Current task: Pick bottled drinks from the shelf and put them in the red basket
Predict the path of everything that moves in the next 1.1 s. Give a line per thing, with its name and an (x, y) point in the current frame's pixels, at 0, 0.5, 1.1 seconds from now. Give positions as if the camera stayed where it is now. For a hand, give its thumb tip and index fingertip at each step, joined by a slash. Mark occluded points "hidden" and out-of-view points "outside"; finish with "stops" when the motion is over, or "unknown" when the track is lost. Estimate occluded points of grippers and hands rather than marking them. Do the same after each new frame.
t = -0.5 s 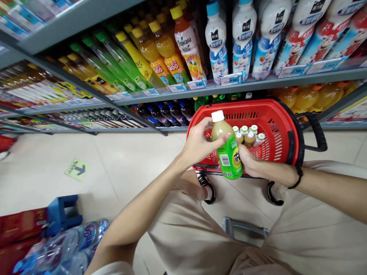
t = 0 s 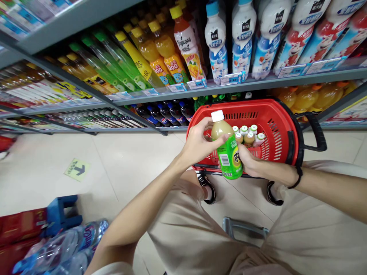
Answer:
green-label juice bottle with white cap: (227, 147) (231, 146) (225, 124)
left hand: (228, 136)/(222, 126) (232, 133)/(225, 122) (226, 113)/(213, 110)

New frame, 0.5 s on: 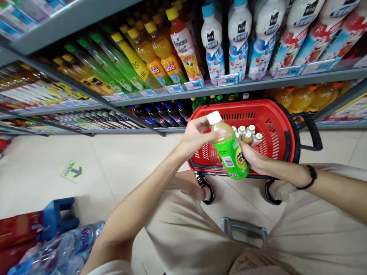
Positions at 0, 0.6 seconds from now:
green-label juice bottle with white cap: (228, 147) (222, 125)
left hand: (228, 134)/(221, 123) (222, 114)/(210, 110)
right hand: (233, 137)/(221, 148) (243, 149)/(242, 148)

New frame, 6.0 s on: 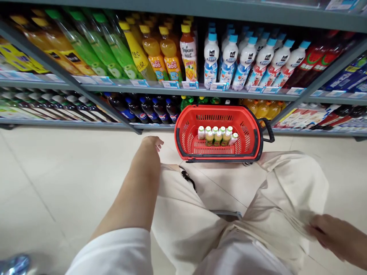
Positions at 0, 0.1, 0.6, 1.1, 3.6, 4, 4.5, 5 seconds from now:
left hand: (167, 144)/(162, 148) (166, 145)/(161, 148) (168, 141)/(165, 145) (153, 176)/(128, 199) (181, 134)/(181, 140) outside outside outside
right hand: (298, 215)/(309, 228) (269, 197)/(271, 207) (176, 222)/(173, 223) (170, 255)/(168, 252) unknown

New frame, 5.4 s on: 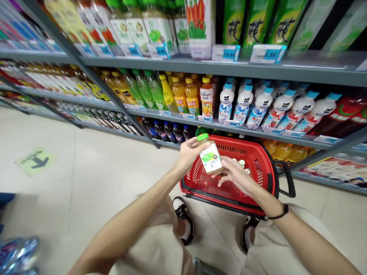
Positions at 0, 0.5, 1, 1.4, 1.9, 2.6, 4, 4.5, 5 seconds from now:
square juice bottle with green cap and white label: (210, 155) (215, 161) (220, 170) (223, 173) (209, 156) (208, 159) (213, 159) (215, 157) (210, 153)
left hand: (214, 147)/(208, 140) (220, 165)/(217, 150) (220, 180)/(223, 162) (221, 181)/(227, 165) (206, 147)/(203, 141) (201, 144)/(205, 140) (202, 145)/(206, 149) (202, 143)/(206, 147) (195, 139)/(205, 139)
right hand: (223, 160)/(217, 161) (209, 173)/(214, 163) (210, 178)/(213, 162) (211, 179)/(214, 162) (216, 165)/(210, 168) (212, 178)/(220, 157) (226, 160)/(212, 185) (230, 153)/(213, 175) (218, 166)/(219, 155)

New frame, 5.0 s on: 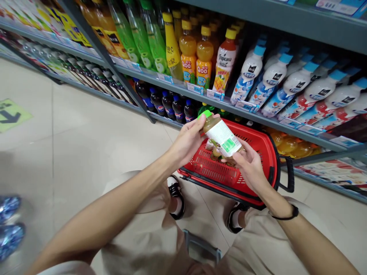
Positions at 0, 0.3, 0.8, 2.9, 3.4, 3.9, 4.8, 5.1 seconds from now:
square juice bottle with green cap and white label: (221, 136) (221, 137) (217, 138) hidden (244, 176) (237, 173) stops
right hand: (231, 153)/(231, 140) (224, 160)/(240, 136) (228, 157)/(232, 138) unknown

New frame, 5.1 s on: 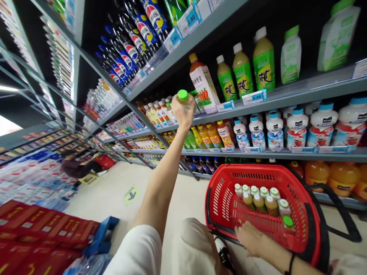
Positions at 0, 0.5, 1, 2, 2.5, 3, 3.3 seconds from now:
square juice bottle with green cap and white label: (185, 102) (234, 179) (232, 183) (242, 190) (235, 180) (237, 193) (235, 190)
left hand: (193, 102)/(178, 93) (232, 170)/(236, 174) (223, 166)/(236, 170) (249, 208)/(251, 186) (239, 185)/(233, 175) (248, 197)/(236, 188) (245, 192)/(235, 185)
right hand: (248, 253)/(235, 238) (248, 187)/(235, 191) (233, 196)/(236, 194) unknown

